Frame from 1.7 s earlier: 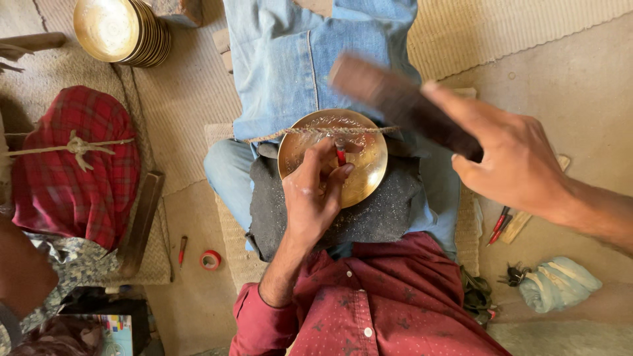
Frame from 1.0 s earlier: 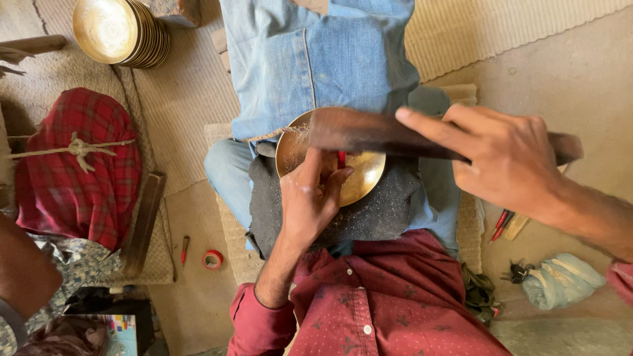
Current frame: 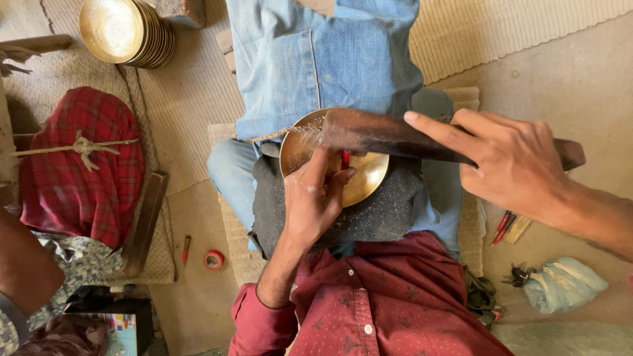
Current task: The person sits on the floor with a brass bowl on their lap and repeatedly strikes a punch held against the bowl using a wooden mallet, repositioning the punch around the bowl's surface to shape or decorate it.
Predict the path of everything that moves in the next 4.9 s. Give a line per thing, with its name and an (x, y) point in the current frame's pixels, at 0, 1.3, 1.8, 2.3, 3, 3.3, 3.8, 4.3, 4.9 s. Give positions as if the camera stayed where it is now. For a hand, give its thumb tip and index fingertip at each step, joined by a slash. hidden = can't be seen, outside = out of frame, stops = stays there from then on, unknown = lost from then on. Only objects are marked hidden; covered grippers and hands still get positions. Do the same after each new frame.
dark wooden mallet: (445, 141) (416, 81) (419, 128) (389, 104) (425, 128) (424, 131) (434, 137) (416, 104) (425, 98)
red-taped metal punch: (346, 158) (327, 156) (326, 157) (327, 154) (326, 156) (326, 155) (338, 156) (342, 151) (349, 151)
left hand: (350, 169)/(339, 155) (334, 163)/(317, 145) (329, 164)/(314, 142) (330, 164)/(314, 144) (327, 164)/(313, 142) (331, 162)/(315, 140) (342, 162)/(332, 147) (343, 165)/(334, 142) (346, 164)/(341, 140)
right hand: (480, 158)/(424, 119) (445, 123)/(445, 69) (453, 143)/(384, 98) (444, 147)/(399, 70) (453, 140)/(386, 100) (458, 146)/(395, 100) (448, 148)/(404, 112) (467, 139)/(407, 109) (456, 145)/(443, 70)

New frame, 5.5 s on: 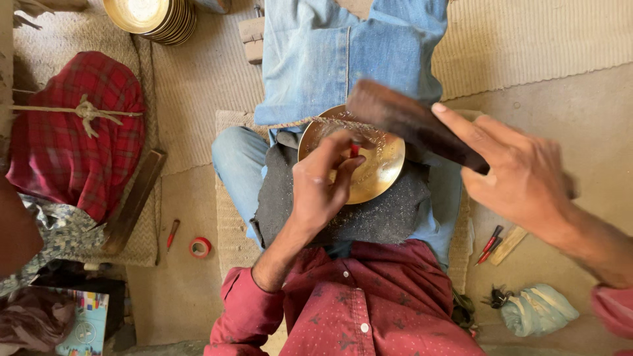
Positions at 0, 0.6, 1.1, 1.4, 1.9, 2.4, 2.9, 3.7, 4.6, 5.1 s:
dark wooden mallet: (450, 136) (500, 199) (530, 249) (475, 227) (507, 224) (474, 220) (478, 212) (472, 214) (509, 214) (479, 205)
red-taped metal punch: (354, 150) (400, 174) (397, 190) (399, 190) (398, 191) (394, 192) (396, 187) (395, 188) (397, 189) (399, 180)
left hand: (356, 158)/(353, 137) (395, 191)/(423, 158) (390, 204)/(432, 187) (389, 203)/(429, 184) (389, 204)/(430, 187) (386, 203)/(428, 190) (391, 199)/(428, 183) (389, 202)/(426, 187) (388, 200)/(425, 186) (392, 193)/(428, 180)
right hand: (472, 165)/(447, 111) (459, 227)/(471, 207) (476, 263)/(539, 248) (481, 257)/(499, 240) (475, 251)/(518, 212) (483, 243)/(499, 215) (470, 242)/(507, 205) (487, 238)/(495, 211) (484, 236)/(526, 195) (480, 236)/(505, 200)

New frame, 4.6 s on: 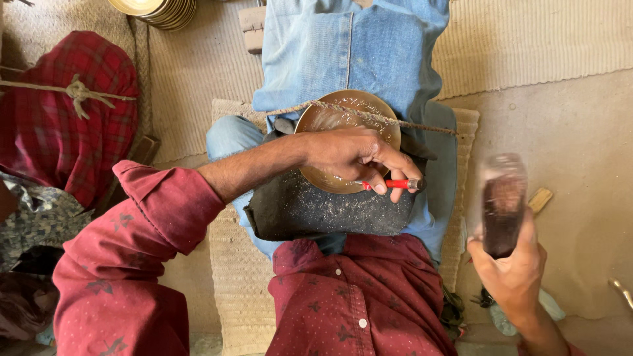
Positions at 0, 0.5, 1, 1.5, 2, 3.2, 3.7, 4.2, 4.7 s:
dark wooden mallet: (501, 213) (473, 203) (492, 215) (467, 207) (488, 212) (478, 211) (507, 208) (476, 209) (535, 215)
right hand: (477, 234)/(520, 194) (472, 234)/(499, 198) (465, 234)/(498, 200) (475, 233)/(491, 207) (475, 235)/(507, 199) (477, 239)/(505, 212) (479, 227)/(515, 191) (484, 234)/(507, 200) (481, 229)/(517, 209)

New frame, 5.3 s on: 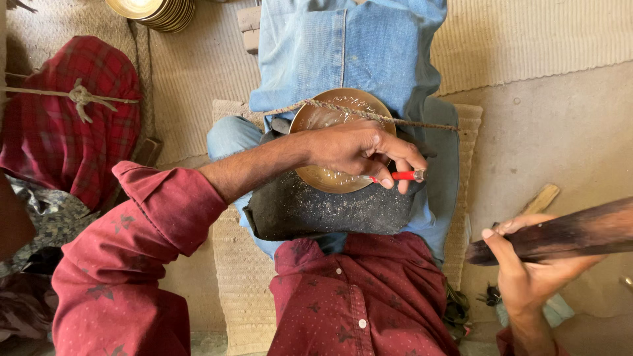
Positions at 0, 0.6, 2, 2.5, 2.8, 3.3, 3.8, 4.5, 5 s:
dark wooden mallet: (559, 235) (485, 200) (473, 192) (506, 224) (504, 228) (500, 213) (528, 207) (500, 190) (474, 182)
red-taped metal punch: (398, 176) (400, 177) (400, 168) (390, 167) (384, 166) (372, 165) (396, 165) stops
left hand: (391, 187)/(428, 171) (389, 186)/(426, 175) (398, 177)/(428, 168) outside outside (380, 183)/(386, 166) (388, 179)/(413, 156) (389, 172)/(422, 158) (388, 174)/(420, 161)
right hand: (488, 227)/(518, 208) (482, 229)/(514, 193) (474, 225)/(498, 183) (440, 218)/(459, 205) (438, 220)/(459, 209) (435, 220)/(449, 210) (469, 233)/(504, 226) (478, 220)/(505, 179) (486, 213)/(498, 178)

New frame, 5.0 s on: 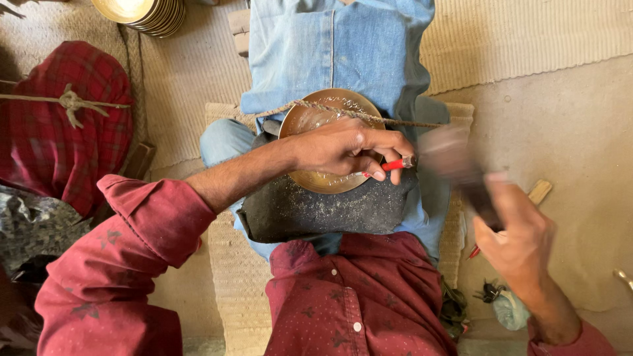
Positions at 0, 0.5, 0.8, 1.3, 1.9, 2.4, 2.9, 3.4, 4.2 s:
dark wooden mallet: (467, 180) (498, 179) (471, 184) (471, 174) (456, 183) stops
red-taped metal punch: (390, 166) (390, 166) (389, 167) (391, 151) (212, 211) (217, 211) hidden hidden (248, 159)
left hand: (381, 174)/(412, 160) (383, 176)/(412, 163) (381, 175)/(410, 162) (395, 162)/(416, 146) (213, 193)/(207, 192) (117, 173)/(148, 172) (81, 192)/(131, 193) (218, 198)/(218, 202) (260, 152)/(253, 135)
right hand: (480, 211)/(490, 176) (484, 216)/(515, 167) (498, 211)/(500, 175) (475, 210)/(501, 162) (447, 185)/(463, 172) (443, 190)/(461, 182) (446, 191)/(461, 187) (450, 183)/(462, 179) (444, 156)/(456, 133)

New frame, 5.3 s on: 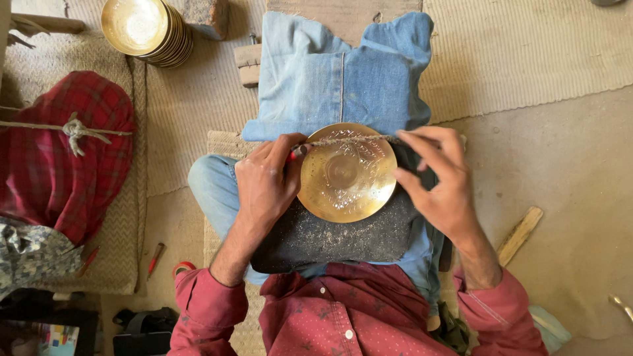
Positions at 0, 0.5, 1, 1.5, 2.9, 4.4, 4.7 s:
dark wooden mallet: (447, 222) (447, 222) (447, 222) (447, 222) (499, 191) (476, 177) (475, 124)
red-taped metal punch: (297, 152) (168, 207) (212, 258) hidden hidden hidden (231, 251)
red-taped metal punch: hidden (482, 262) (491, 238) (447, 199) (365, 152) (376, 160) (342, 155)
left hand: (302, 148)/(300, 138) (176, 205)/(172, 196) (222, 250)/(207, 240) (216, 209)/(217, 201) (361, 167)/(370, 141) (357, 176)/(381, 147) (343, 168)/(335, 143)
right hand: (396, 170)/(403, 135) (473, 253)/(490, 240) (491, 226)/(491, 221) (457, 196)/(456, 179) (502, 212)/(497, 188) (480, 214)/(488, 173) (492, 179)/(517, 117)

